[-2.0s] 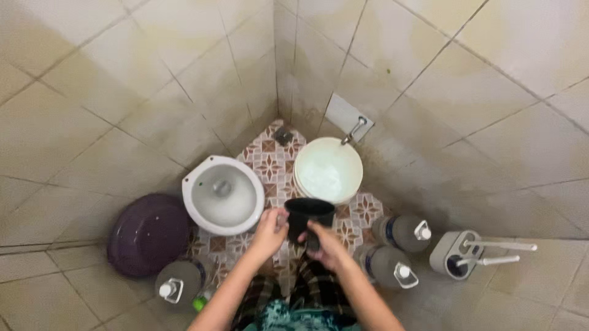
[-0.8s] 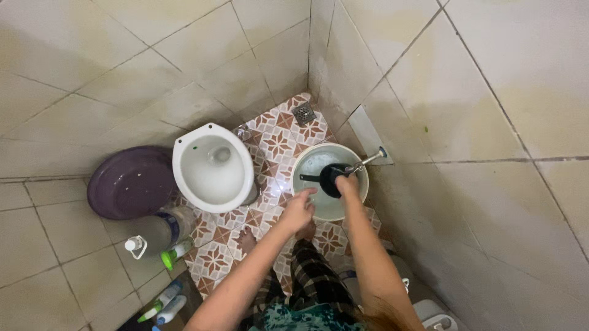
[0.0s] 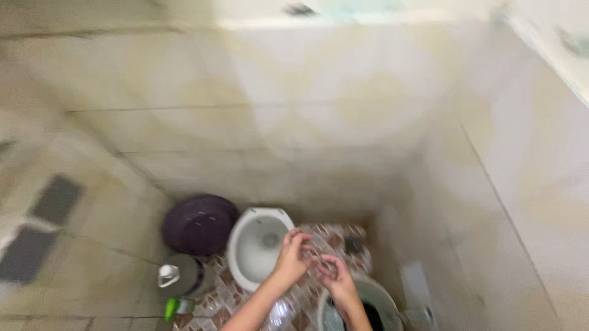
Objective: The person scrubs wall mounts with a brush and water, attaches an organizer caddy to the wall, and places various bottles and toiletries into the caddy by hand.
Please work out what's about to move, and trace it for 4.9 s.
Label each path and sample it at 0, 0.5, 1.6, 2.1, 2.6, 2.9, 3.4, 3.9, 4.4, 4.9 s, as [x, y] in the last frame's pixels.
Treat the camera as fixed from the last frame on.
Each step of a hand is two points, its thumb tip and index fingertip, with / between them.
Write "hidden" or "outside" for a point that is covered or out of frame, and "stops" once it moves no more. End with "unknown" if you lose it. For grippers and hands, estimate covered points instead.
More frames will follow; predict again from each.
pink shampoo bottle with green cap: hidden outside outside outside [46, 87] [30, 195] [51, 225] [75, 242] [40, 292] [34, 299]
left hand: [311, 259]/[309, 238] [179, 219]/[167, 192] outside unknown
right hand: [319, 276]/[323, 258] [253, 231]/[250, 213] outside outside [59, 107]/[72, 78] [43, 205]/[50, 183] [54, 235]/[64, 217] [76, 250]/[83, 233] [37, 255]/[13, 238] [49, 248]/[42, 237]

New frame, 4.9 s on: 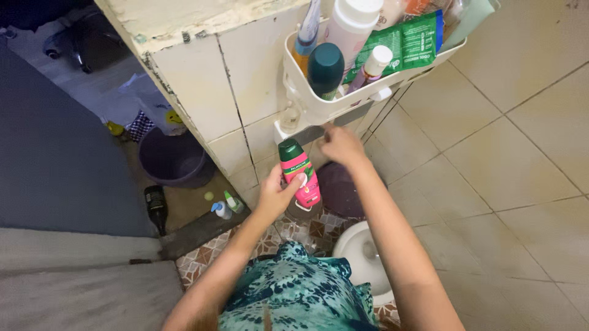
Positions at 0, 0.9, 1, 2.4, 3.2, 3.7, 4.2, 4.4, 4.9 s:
pink shampoo bottle with green cap: [299, 173] [307, 172] [307, 172] [308, 171] [305, 171] [307, 175] [307, 180] [301, 186] [234, 221]
left hand: [301, 177]/[298, 164] [310, 177]/[306, 163] [310, 177]/[307, 164] [311, 174]/[308, 163] [307, 174]/[304, 164] [310, 180]/[305, 167] [309, 187]/[305, 174] [302, 193]/[299, 180] [241, 233]/[237, 212]
right hand: [324, 142]/[323, 126] [360, 126]/[359, 114] [365, 121]/[365, 108] [376, 117]/[368, 111] [379, 117]/[372, 94] [370, 135]/[363, 125] [345, 201]/[343, 185] [333, 203]/[329, 186] [246, 230]/[247, 201]

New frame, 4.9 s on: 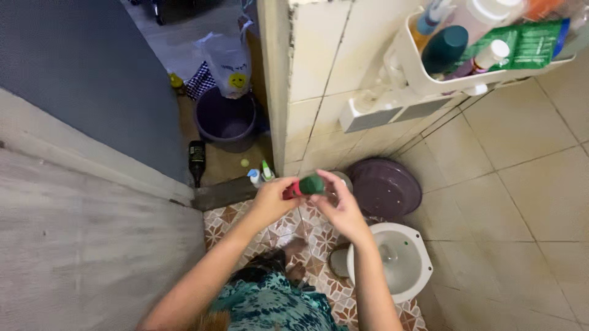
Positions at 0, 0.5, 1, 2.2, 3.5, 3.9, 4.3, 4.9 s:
pink shampoo bottle with green cap: [302, 188] [247, 151] [243, 125] [224, 46] hidden hidden hidden hidden
green tube with blue end: [529, 46] [529, 46] [529, 46] [529, 46] [529, 46] [529, 46] [529, 46] outside
left hand: [304, 200]/[303, 181] [246, 165]/[246, 144] [241, 139]/[230, 119] [205, 86]/[202, 77] [284, 96]/[297, 75] [409, 61]/[429, 28] [473, 30]/outside [502, 22]/outside
right hand: [314, 198]/[319, 172] [238, 153]/[248, 133] [240, 113]/[251, 97] [229, 47]/[229, 32] [318, 104]/[320, 82] [407, 139]/[412, 120] [501, 88]/[518, 78] outside

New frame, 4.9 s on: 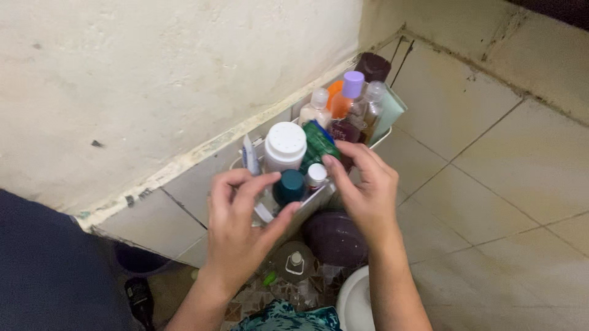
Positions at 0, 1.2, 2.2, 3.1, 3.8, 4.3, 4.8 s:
green tube with blue end: [318, 143] [341, 148] stops
clear bottle with dark brown cap: [371, 72] [378, 76] [413, 106] [338, 140] [187, 248] [59, 296] [91, 240]
left hand: [295, 209]/[270, 174] [298, 202]/[266, 173] [332, 219]/[304, 187] [357, 237]/[302, 213] [188, 309]/[151, 263] [78, 310]/[77, 279] [99, 254]/[78, 245]
right hand: [331, 158]/[338, 145] [376, 69]/[387, 46] [489, 36]/[452, 39] [370, 107]/[345, 90] [186, 235]/[188, 174] [28, 319]/[11, 294] [72, 242]/[60, 224]

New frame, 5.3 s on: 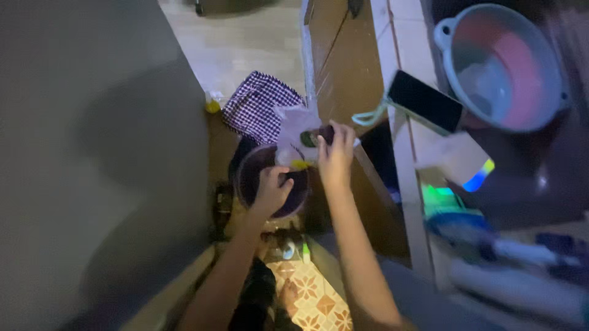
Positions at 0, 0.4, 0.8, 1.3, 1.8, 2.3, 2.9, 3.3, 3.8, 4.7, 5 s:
left hand: [292, 181]/[285, 169] [291, 181]/[286, 172] [295, 183]/[291, 174] [307, 223]/[310, 205] outside outside unknown
right hand: [322, 138]/[333, 122] [323, 132]/[329, 121] [311, 173]/[315, 160] [297, 259]/[316, 230] outside outside unknown

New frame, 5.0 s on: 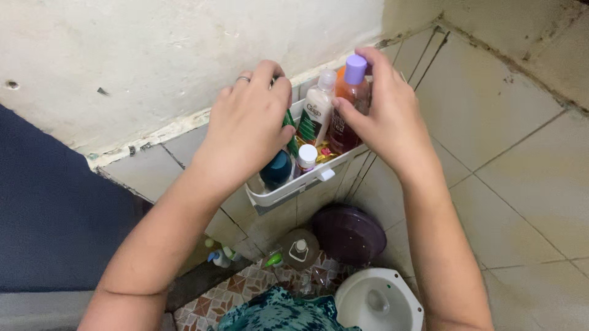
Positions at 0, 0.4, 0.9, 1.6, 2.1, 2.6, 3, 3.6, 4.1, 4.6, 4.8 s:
red cologne bottle with lilac cap: [348, 109] [352, 98] [304, 122] [295, 109] [294, 109] [291, 108] [292, 109] [299, 107] [306, 105] stops
slim clear bottle with clear cap: [381, 97] [381, 97] [381, 97] [381, 97] [381, 97] [381, 97] [381, 97] [381, 97] [381, 97] [373, 133] [370, 133]
left hand: [285, 129]/[281, 95] [300, 130]/[284, 89] [314, 108]/[304, 61] [278, 76]/[294, 57] [269, 74]/[295, 50] [261, 80]/[289, 63] [264, 91]/[292, 72] [283, 94]/[299, 77] [343, 189]/[352, 167] [402, 161]/[407, 144] [403, 152]/[409, 138]
right hand: [339, 101]/[365, 46] [352, 72]/[375, 23] [320, 84]/[327, 56] [349, 132]/[351, 133] [336, 135]/[343, 133] [338, 131]/[341, 127] [343, 127]/[345, 128] [326, 112]/[328, 107] [329, 112]/[328, 104] [339, 106]/[332, 98] [340, 107]/[335, 99]

